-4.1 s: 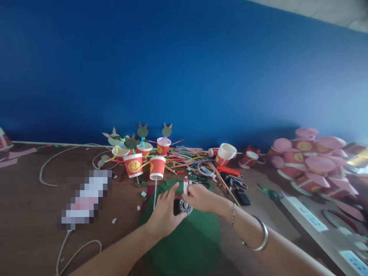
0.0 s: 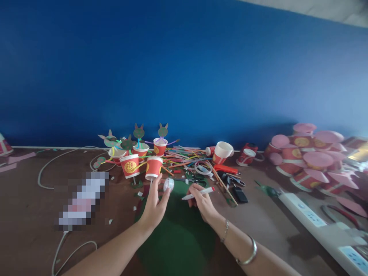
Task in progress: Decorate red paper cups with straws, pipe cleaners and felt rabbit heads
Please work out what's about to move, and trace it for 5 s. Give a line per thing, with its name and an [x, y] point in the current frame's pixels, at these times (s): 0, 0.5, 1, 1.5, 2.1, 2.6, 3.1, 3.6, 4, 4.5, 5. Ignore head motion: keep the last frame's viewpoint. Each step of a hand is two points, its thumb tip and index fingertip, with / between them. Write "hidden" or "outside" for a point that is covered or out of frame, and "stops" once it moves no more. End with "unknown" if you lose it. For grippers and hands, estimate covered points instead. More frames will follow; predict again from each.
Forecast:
white marker with red end: [198, 193] [193, 193] [192, 198] [191, 199] [191, 200] [191, 200] [191, 199] stops
left hand: [167, 188]/[161, 175] [164, 185]/[159, 175] [164, 186]/[160, 176] [166, 189]/[158, 175] [161, 194]/[159, 177] stops
right hand: [189, 187]/[190, 197] [183, 189]/[187, 196] [182, 197]/[188, 201] [182, 198]/[188, 203] [181, 198]/[188, 202] [181, 199]/[188, 202] [181, 197]/[187, 202] [183, 194]/[188, 199] [183, 191]/[188, 198] [184, 193]/[189, 199] [185, 194]/[189, 199]

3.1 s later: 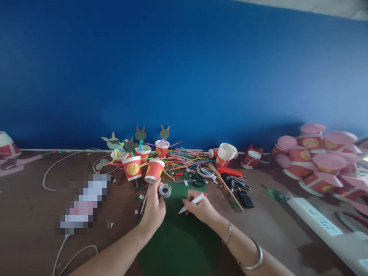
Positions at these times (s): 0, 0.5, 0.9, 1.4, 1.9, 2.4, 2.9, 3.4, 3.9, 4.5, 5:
right hand: [183, 201]/[189, 205] [184, 197]/[190, 203] [185, 195]/[191, 201] [186, 196]/[191, 202] [187, 198]/[192, 203] [188, 201]/[192, 204] [188, 203]/[192, 205] [191, 200]/[196, 202] stops

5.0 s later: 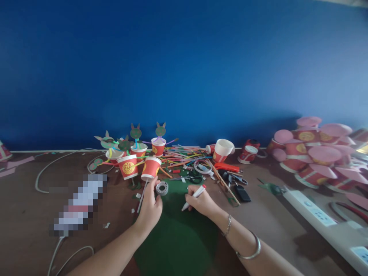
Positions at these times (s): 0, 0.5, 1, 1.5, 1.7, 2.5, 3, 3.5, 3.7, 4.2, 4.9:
right hand: [186, 198]/[191, 200] [186, 195]/[190, 198] [187, 190]/[192, 196] [187, 190]/[192, 196] [187, 190]/[192, 196] [189, 195]/[193, 196] [190, 197]/[194, 198] [187, 198]/[193, 199] [184, 195]/[191, 199] [182, 200]/[188, 203] [182, 196]/[188, 201]

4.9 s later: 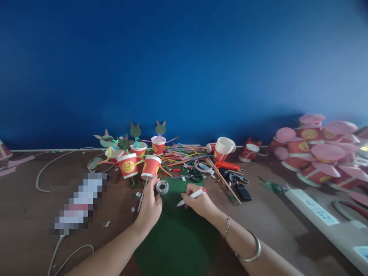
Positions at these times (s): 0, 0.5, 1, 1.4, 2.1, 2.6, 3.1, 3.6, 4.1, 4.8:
white marker with red end: [192, 197] [192, 197] [192, 198] [192, 196] [192, 197] [191, 198] [196, 188] [201, 198] stops
right hand: [182, 195]/[188, 199] [183, 196]/[189, 200] [183, 199]/[189, 201] [183, 195]/[189, 199] [183, 195]/[188, 200] [182, 196]/[189, 201] [188, 184]/[194, 192] [189, 195]/[196, 200] [188, 199]/[195, 203] [188, 196]/[194, 201]

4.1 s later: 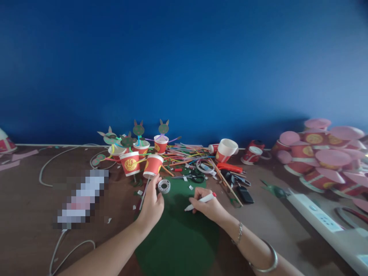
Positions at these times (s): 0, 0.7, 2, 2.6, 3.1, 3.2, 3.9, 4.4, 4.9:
left hand: [160, 194]/[160, 175] [160, 194]/[160, 175] [160, 194]/[161, 175] [160, 194]/[160, 176] [160, 194]/[160, 175] [160, 194]/[160, 175] [160, 193]/[160, 175] [160, 189]/[159, 174] [157, 182]/[159, 174]

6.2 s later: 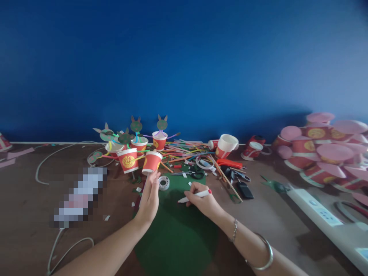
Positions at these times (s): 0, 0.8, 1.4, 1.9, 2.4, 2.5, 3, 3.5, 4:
white marker with red end: [195, 196] [194, 197] [200, 195] [200, 196] [200, 194] [200, 195] [200, 196] [199, 196] [192, 183]
right hand: [184, 192]/[192, 198] [185, 194]/[191, 199] [191, 189]/[197, 196] [190, 192]/[197, 198] [191, 189]/[197, 196] [190, 189]/[197, 196] [191, 193]/[198, 198] [190, 192]/[198, 198] [184, 182]/[187, 187]

